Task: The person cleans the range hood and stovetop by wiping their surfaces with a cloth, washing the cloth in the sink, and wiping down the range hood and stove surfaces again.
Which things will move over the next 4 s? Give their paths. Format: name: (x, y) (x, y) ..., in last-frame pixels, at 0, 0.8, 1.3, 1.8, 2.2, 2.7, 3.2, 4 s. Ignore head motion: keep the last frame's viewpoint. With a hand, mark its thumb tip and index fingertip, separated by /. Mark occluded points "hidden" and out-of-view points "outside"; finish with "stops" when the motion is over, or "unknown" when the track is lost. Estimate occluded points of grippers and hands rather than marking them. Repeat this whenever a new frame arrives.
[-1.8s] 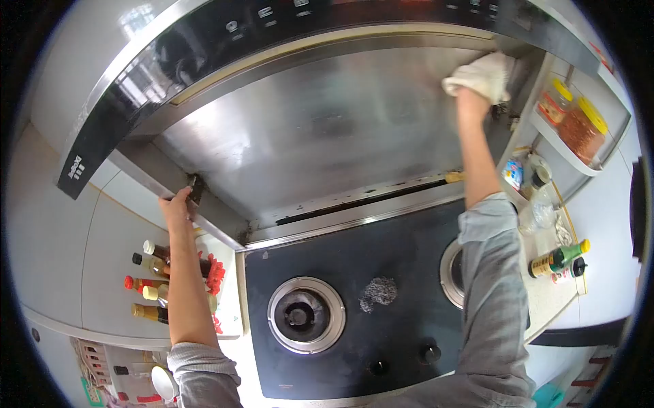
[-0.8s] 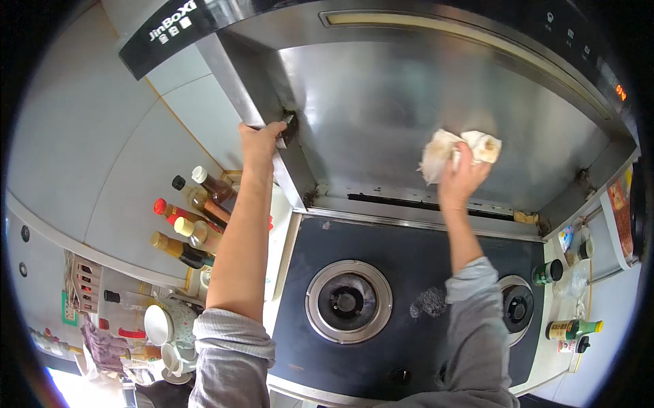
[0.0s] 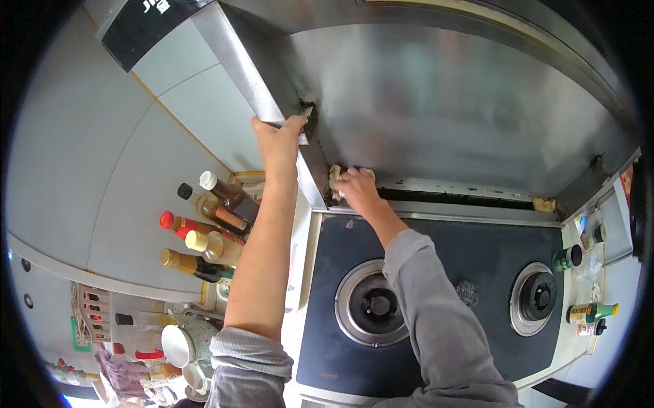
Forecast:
cream cleaning cloth: (342, 180) (316, 119) (213, 70) (286, 130) (315, 194) (523, 167) (606, 136) (503, 168)
left hand: (300, 117)/(276, 111) (298, 119)/(274, 117) (308, 151)/(291, 141) (292, 232)/(296, 229) (285, 270)/(292, 262) (395, 255)/(384, 234) unknown
right hand: (342, 191)/(337, 188) (331, 124)/(315, 99) (225, 86)/(203, 76) (274, 172)/(273, 168) (313, 217)/(312, 216) (525, 160)/(527, 142) (596, 136)/(611, 126) (509, 155)/(514, 159)

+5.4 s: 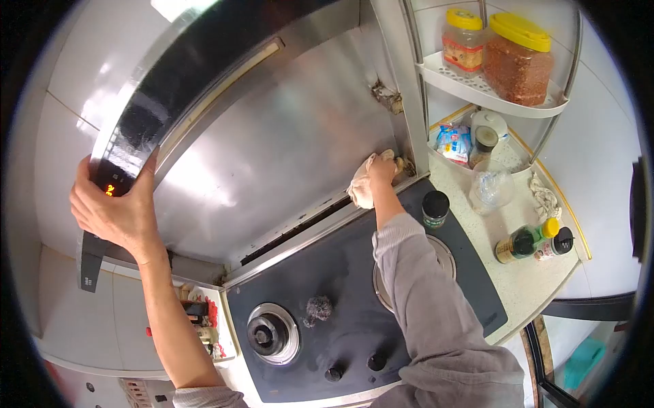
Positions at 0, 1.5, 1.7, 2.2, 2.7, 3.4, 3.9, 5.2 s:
cream cleaning cloth: (368, 180) (416, 151) (398, 87) (398, 79) (363, 51) (344, 57) (314, 100) (368, 176)
left hand: (149, 152)/(91, 155) (145, 151)/(87, 155) (143, 155)/(86, 155) (139, 160)/(83, 156) (136, 169)/(85, 157) (130, 171)/(80, 163) (133, 165)/(87, 158) (385, 214)/(382, 212)
right hand: (371, 149)/(380, 147) (427, 139)/(434, 137) (400, 75)/(423, 57) (398, 69)/(420, 44) (367, 64)/(362, 53) (338, 67)/(339, 38) (325, 68)/(336, 40) (385, 187)/(366, 170)

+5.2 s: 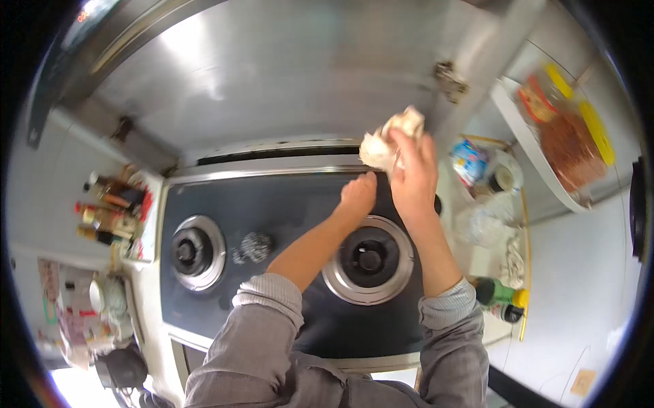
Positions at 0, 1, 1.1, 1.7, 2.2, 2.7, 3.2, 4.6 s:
cream cleaning cloth: (390, 140) (178, 219) (144, 270) (191, 325) (190, 309) (190, 310) (189, 315) hidden
small green jar with black lid: (424, 207) (424, 207) (424, 207) (424, 207) (420, 192) (495, 194) hidden hidden
left hand: (371, 185)/(368, 181) (203, 324)/(204, 321) (195, 338)/(195, 334) (194, 332)/(193, 331) (205, 306)/(200, 304) (203, 307)/(199, 306) (204, 315)/(201, 311) unknown
right hand: (400, 161)/(394, 132) (172, 216)/(159, 197) (142, 264)/(126, 252) (263, 291)/(259, 281) (408, 201)/(429, 180) (488, 223)/(566, 195) unknown

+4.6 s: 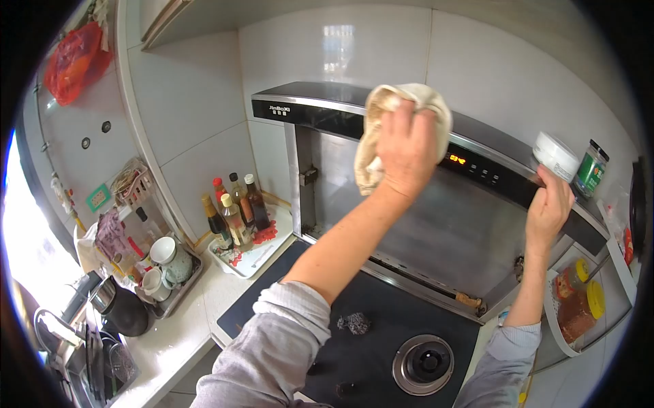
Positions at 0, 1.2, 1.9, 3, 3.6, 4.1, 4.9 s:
cream cleaning cloth: (399, 128) (412, 107) (239, 149) hidden outside (95, 404) outside
left hand: (426, 120)/(429, 115) (436, 107)/(439, 106) (238, 133)/(242, 132) unknown

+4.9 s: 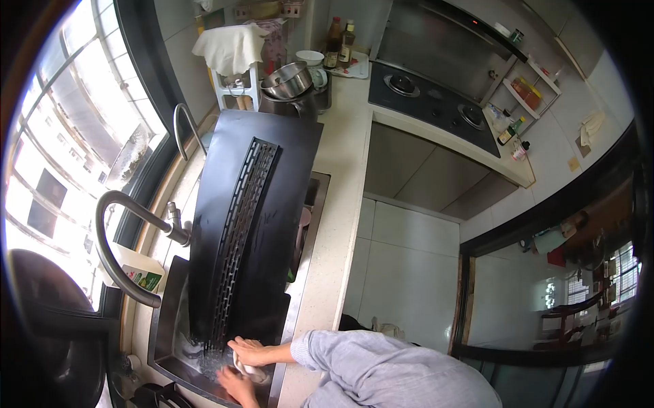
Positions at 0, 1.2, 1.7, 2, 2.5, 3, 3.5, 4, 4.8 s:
cream cleaning cloth: (248, 365) (242, 362) (234, 362) (235, 358) (231, 369) (236, 381) (238, 366) (232, 366) hidden
left hand: (241, 375)/(224, 366) (233, 358)/(225, 365) (224, 369)/(211, 371) (226, 353)/(223, 358) (225, 378)/(224, 382) (220, 382)/(228, 370) (216, 371)/(227, 356) (220, 369)/(217, 368) (261, 369)/(258, 366)
right hand: (238, 356)/(232, 349) (235, 356)/(232, 354) (234, 345)/(232, 342) (228, 349)/(226, 355) (246, 374)/(224, 367) (251, 400)/(235, 393) (219, 357)/(213, 352) (220, 350)/(221, 348) (232, 384)/(233, 383)

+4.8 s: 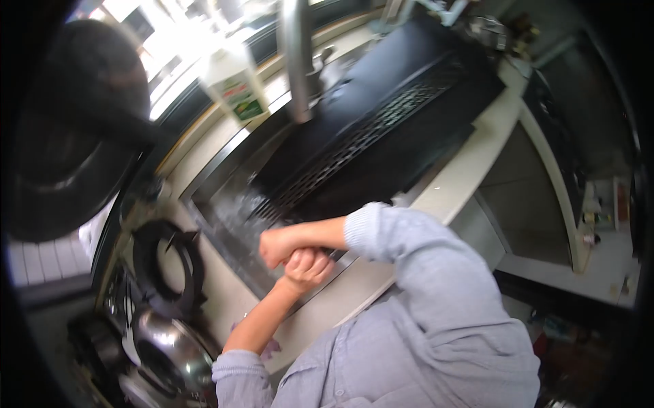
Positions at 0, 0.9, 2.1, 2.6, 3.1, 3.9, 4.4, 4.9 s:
cream cleaning cloth: hidden (380, 270) (553, 103) (547, 119) (570, 144) (573, 168) (584, 193) (588, 201)
steel wool scrubber: hidden (566, 135) (566, 135) (566, 135) (588, 148) (590, 207) (586, 223) (588, 226)
left hand: (325, 263)/(325, 258) (375, 282)/(372, 272) (550, 97)/(556, 95) (546, 124)/(551, 121) (571, 146)/(574, 147) (575, 178)/(574, 178) (584, 198)/(585, 200) (585, 205)/(587, 204)
right hand: (275, 264)/(275, 263) (397, 268)/(386, 260) (555, 113)/(555, 110) (564, 135)/(565, 129) (587, 151)/(588, 146) (589, 208)/(592, 206) (584, 223)/(587, 222) (588, 222)/(591, 220)

